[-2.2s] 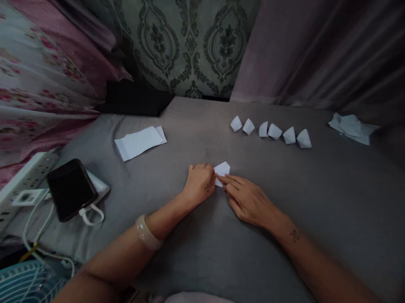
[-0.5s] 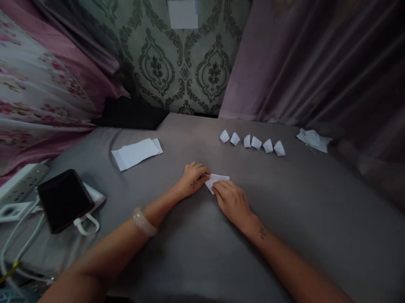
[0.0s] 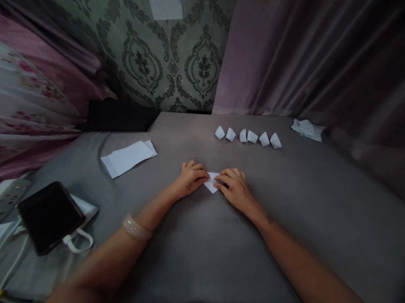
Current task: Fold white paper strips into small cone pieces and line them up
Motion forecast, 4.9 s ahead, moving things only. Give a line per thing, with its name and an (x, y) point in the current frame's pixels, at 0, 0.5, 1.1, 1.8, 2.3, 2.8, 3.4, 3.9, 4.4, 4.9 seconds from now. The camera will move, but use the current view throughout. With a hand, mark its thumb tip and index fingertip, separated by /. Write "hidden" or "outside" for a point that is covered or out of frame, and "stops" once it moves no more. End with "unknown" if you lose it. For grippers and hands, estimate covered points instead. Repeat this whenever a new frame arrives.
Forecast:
left hand: (209, 179)/(210, 179) (203, 186)/(209, 186) (208, 177)/(205, 171) (209, 180)/(210, 178) (208, 178)/(209, 176) (207, 186)/(204, 186) (204, 179)/(200, 183) (203, 178)/(199, 183) (203, 179)/(199, 183) (210, 185)/(217, 182)
right hand: (216, 184)/(214, 181) (226, 187)/(217, 183) (218, 180)/(218, 170) (221, 183)/(219, 177) (230, 178)/(225, 178) (224, 185)/(222, 185) (226, 177)/(227, 183) (225, 178)/(228, 184) (225, 178)/(228, 184) (228, 180)/(224, 176)

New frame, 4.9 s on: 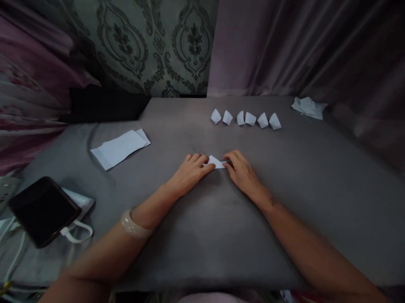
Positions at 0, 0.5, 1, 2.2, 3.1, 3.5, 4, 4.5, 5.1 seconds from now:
folded white paper piece: (215, 162) (210, 163) (214, 163) (225, 174) (221, 161) (220, 161) (221, 161) stops
left hand: (208, 170)/(215, 167) (201, 177)/(207, 174) (214, 172)/(211, 169) (226, 167)/(227, 163) (219, 163)/(222, 157) (219, 162)/(222, 155) (221, 164)/(224, 157) stops
right hand: (226, 164)/(221, 161) (214, 178)/(210, 167) (226, 170)/(222, 168) (225, 169)/(225, 168) (227, 176)/(219, 161) (225, 174)/(219, 158) (225, 166)/(218, 159) (224, 163)/(222, 163) (226, 163)/(221, 164)

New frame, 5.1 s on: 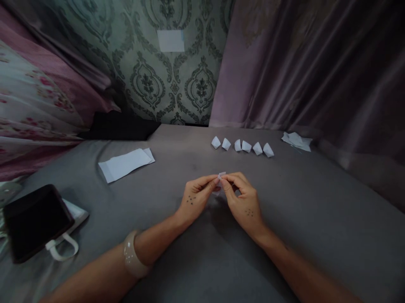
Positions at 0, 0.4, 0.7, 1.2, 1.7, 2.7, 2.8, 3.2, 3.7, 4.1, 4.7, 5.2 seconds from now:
folded white paper piece: (220, 181) (222, 187) (220, 187) (220, 194) (224, 195) (217, 199) (218, 200) (219, 199) (217, 203) (230, 207) (226, 177) (232, 183)
left hand: (221, 182)/(225, 177) (222, 182)/(226, 177) (219, 178)/(223, 179) (219, 177)/(222, 177) (223, 183)/(218, 178) (218, 180)/(218, 182) (217, 178)/(218, 182) (219, 180)/(218, 183) (220, 180)/(217, 184) (217, 188)/(228, 182) (225, 192)/(223, 197) (230, 202)/(226, 205)
right hand: (224, 180)/(219, 180) (227, 181)/(223, 186) (224, 182)/(219, 186) (221, 183)/(220, 182) (226, 179)/(221, 180) (226, 191)/(214, 180) (225, 193)/(214, 181) (227, 183)/(220, 181) (218, 185)/(216, 188) (225, 190)/(228, 194) (225, 187)/(220, 186) (231, 182)/(228, 184)

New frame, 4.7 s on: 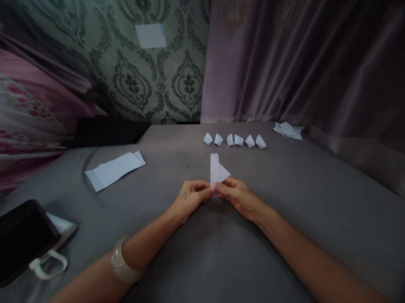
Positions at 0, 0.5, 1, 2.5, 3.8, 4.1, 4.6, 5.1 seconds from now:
folded white paper piece: (217, 173) (224, 179) (222, 179) (213, 178) stops
left hand: (217, 189)/(216, 194) (222, 198)/(220, 202) (220, 194)/(220, 200) (209, 177)/(210, 173) (210, 179)/(212, 174) (211, 178)/(211, 174) stops
right hand: (217, 184)/(212, 183) (221, 178)/(220, 180) (221, 176)/(220, 177) (221, 177)/(215, 173) (218, 182)/(214, 180) (217, 182)/(214, 179) (218, 179)/(216, 179) (219, 181)/(210, 176)

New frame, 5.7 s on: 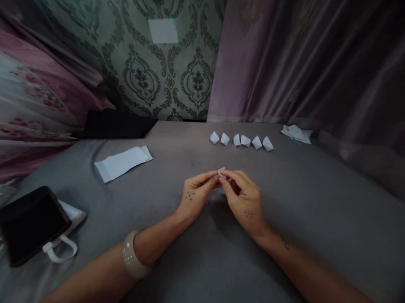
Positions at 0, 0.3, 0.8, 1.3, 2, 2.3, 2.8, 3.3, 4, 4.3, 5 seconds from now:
folded white paper piece: (221, 176) (222, 177) (221, 178) (221, 187) (221, 195) (222, 194) (221, 196) (217, 198) stops
left hand: (221, 177)/(222, 172) (222, 179)/(224, 174) (222, 178)/(223, 173) (222, 176)/(226, 178) (221, 177)/(222, 180) (221, 180)/(220, 179) (219, 179)/(218, 182) (216, 181)/(217, 182) (216, 181)/(217, 183) (217, 178)/(213, 186) (219, 179)/(219, 183)
right hand: (225, 179)/(219, 174) (225, 178)/(221, 174) (226, 178)/(219, 178) (224, 179)/(223, 187) (220, 182)/(219, 184) (220, 183)/(222, 183) (220, 182)/(222, 180) (219, 185)/(218, 181) (224, 190)/(213, 182) (223, 193)/(213, 184) (218, 184)/(217, 186)

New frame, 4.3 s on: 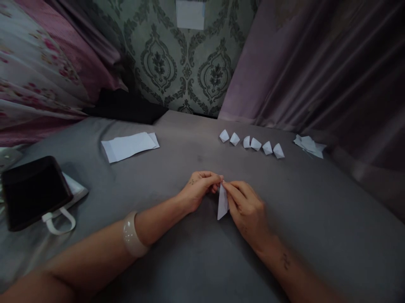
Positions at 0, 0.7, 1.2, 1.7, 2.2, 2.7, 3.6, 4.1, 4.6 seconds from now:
folded white paper piece: (223, 200) (224, 200) (226, 201) (229, 197) (235, 192) (234, 188) (226, 178) (222, 182) (223, 182)
left hand: (226, 177)/(221, 185) (229, 179)/(227, 183) (232, 181)/(228, 182) (231, 178)/(229, 180) (237, 186)/(232, 186) (234, 186)/(232, 185) (219, 185)/(223, 181) (223, 182)/(228, 176) (222, 184)/(228, 173)
right hand: (230, 193)/(221, 183) (228, 184)/(224, 185) (227, 183)/(226, 186) (231, 182)/(229, 184) (240, 179)/(237, 180) (239, 178)/(235, 177) (230, 187)/(229, 185) (231, 190)/(227, 190) (234, 187)/(232, 181)

